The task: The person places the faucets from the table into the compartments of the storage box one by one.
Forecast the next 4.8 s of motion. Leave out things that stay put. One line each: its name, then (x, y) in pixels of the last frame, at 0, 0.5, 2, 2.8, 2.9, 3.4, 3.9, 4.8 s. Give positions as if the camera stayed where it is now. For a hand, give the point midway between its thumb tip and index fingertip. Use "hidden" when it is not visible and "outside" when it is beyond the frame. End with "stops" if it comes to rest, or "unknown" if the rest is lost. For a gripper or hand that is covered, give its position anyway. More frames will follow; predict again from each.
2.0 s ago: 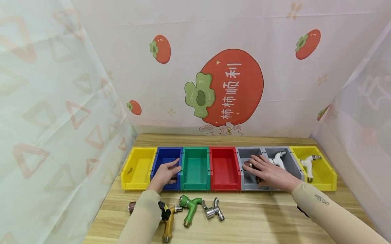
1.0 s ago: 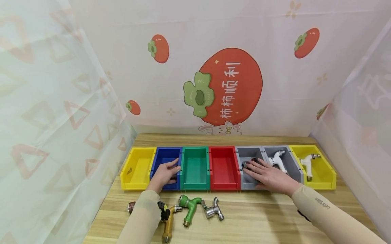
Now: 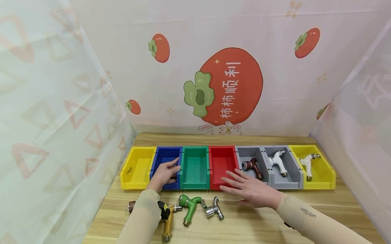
small chrome faucet: (213, 210) (213, 210) (210, 209) (215, 194) (215, 191) (217, 181) (219, 175) (220, 174)
right hand: (227, 199) (218, 210) (208, 220) (217, 201) (218, 198) (220, 188) (223, 183) (223, 180)

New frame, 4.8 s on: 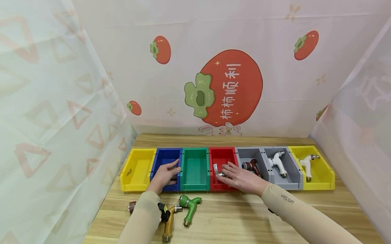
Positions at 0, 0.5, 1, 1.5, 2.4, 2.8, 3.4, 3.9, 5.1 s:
left hand: (177, 164) (177, 164) (177, 164) (177, 164) (177, 163) (186, 176) (192, 215) (193, 223) (193, 223)
right hand: (223, 181) (222, 180) (222, 181) (221, 181) (235, 162) (238, 164) (237, 170) stops

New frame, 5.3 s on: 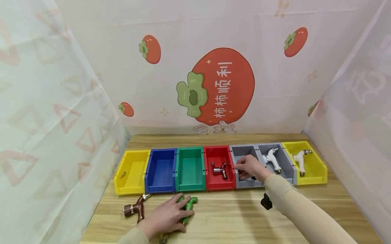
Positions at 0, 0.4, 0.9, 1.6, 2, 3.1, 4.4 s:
green faucet: (189, 205) (189, 205) (192, 208) (193, 199) (192, 191) (190, 175) (192, 167)
left hand: (189, 224) (188, 224) (189, 226) (191, 216) (192, 207) (191, 190) (193, 179)

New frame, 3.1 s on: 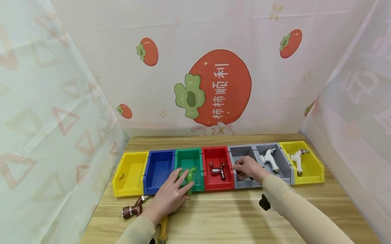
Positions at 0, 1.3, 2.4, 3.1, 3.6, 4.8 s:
green faucet: (189, 176) (191, 168) (193, 171) stops
mustard yellow faucet: (164, 224) (164, 224) (164, 224) (164, 224) (166, 222) (167, 210)
left hand: (189, 191) (192, 180) (191, 184) (176, 216) (170, 237) (168, 223)

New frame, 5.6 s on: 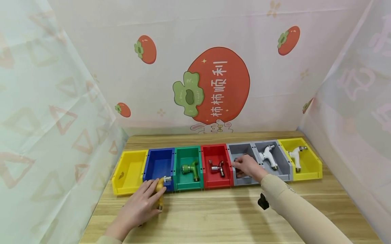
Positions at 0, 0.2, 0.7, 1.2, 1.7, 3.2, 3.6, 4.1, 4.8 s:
mustard yellow faucet: (159, 188) (158, 185) (157, 179) (159, 176) (160, 175) (160, 168) stops
left hand: (161, 201) (159, 198) (158, 191) (160, 188) (161, 186) (162, 178) (163, 177) (161, 180) (148, 205)

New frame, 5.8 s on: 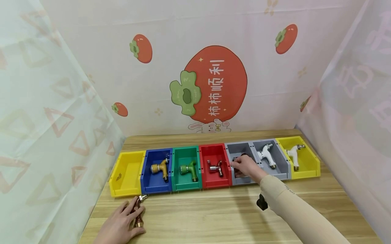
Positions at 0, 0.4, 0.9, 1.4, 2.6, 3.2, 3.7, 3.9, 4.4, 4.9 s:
reddish-brown faucet with metal tips: (137, 209) (135, 208) (132, 208) (128, 205) (127, 176) (128, 172) stops
left hand: (142, 221) (140, 220) (136, 222) (132, 220) (128, 189) (130, 184) (129, 183) (129, 182) stops

